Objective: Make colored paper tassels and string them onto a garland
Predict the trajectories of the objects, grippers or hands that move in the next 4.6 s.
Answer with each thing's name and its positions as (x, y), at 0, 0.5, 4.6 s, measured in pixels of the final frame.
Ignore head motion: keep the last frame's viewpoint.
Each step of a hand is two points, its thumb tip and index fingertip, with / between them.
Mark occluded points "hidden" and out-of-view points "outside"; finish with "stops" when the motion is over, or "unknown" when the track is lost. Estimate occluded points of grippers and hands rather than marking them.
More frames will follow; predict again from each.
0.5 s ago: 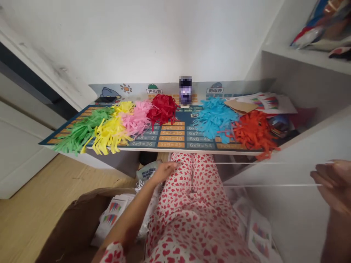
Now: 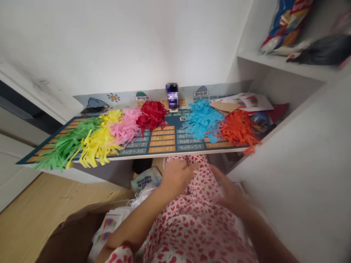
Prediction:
length of white string: (224, 168) (210, 177) hidden
left hand: (189, 169)/(188, 168) (164, 166)/(163, 172) unknown

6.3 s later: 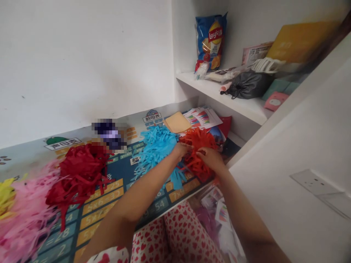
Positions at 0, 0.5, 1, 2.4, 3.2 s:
right hand: (197, 151)/(197, 151) (197, 151)/(194, 152) (196, 151)/(194, 153) (198, 147)/(196, 150) (196, 163)/(197, 169)

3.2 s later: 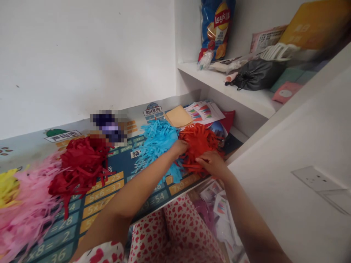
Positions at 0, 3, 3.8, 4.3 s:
orange fringed tissue paper sheet: (196, 146) (203, 150) (57, 214) (117, 207)
right hand: (196, 158)/(198, 164) (195, 113)/(197, 109) (68, 235)/(60, 233) (168, 173)/(176, 159)

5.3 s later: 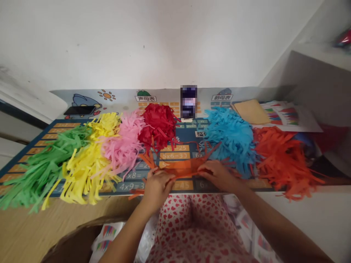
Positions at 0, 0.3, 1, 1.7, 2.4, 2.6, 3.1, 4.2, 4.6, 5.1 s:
left hand: (173, 179)/(176, 180) (174, 169)/(173, 169) (173, 167)/(170, 167) (182, 178)/(179, 173) (176, 172)/(175, 177) (174, 174)/(174, 177) (173, 171)/(172, 173) (179, 172)/(179, 169) (177, 166)/(177, 166) (173, 175)/(175, 175)
right hand: (201, 171)/(199, 172) (194, 162)/(196, 165) (193, 161)/(197, 164) (197, 165)/(197, 167) (193, 172)/(186, 168) (193, 169)/(192, 170) (195, 166)/(197, 167) (194, 170)/(193, 169) (189, 163)/(188, 162) (197, 167)/(197, 169)

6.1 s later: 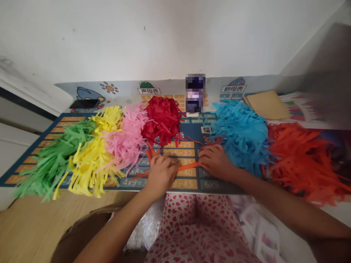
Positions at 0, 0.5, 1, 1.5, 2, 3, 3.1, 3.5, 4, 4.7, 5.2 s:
left hand: (176, 169)/(179, 167) (185, 169)/(183, 167) (178, 171)/(181, 168) (176, 173)/(178, 173) (173, 171)/(175, 174) (173, 170)/(176, 171) (173, 169)/(176, 172) (175, 169)/(178, 170) (176, 177)/(179, 175) (184, 166)/(184, 167) (185, 175)/(186, 175)
right hand: (201, 162)/(201, 163) (198, 160)/(198, 163) (197, 166)/(195, 166) (201, 166)/(204, 167) (204, 166)/(206, 171) (196, 165)/(196, 167) (195, 165)/(196, 166) (197, 163)/(196, 165) (200, 167)/(198, 168) (202, 172)/(196, 167) (194, 177)/(191, 176)

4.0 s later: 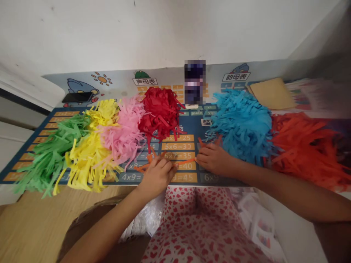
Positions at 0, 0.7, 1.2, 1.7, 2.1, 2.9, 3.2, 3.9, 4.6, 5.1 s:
orange fringed tissue paper sheet: (186, 161) (190, 161) (189, 167) (194, 214) (189, 209) (191, 204) (197, 209) (183, 201) (184, 204) (180, 202)
left hand: (175, 171)/(179, 169) (183, 160)/(183, 161) (184, 169)/(185, 169) (194, 209)/(185, 201) (189, 196)/(192, 190) (197, 194)/(196, 193) (188, 192)/(197, 188) (180, 181)/(184, 184) (184, 179)/(186, 186) (182, 176)/(185, 174)
right hand: (199, 161)/(197, 162) (201, 166)/(195, 161) (194, 171)/(191, 170) (197, 216)/(197, 213) (193, 197)/(195, 197) (195, 192)/(199, 190) (196, 199)/(195, 196) (236, 128)/(231, 119) (207, 114)/(210, 111) (200, 125)/(197, 125)

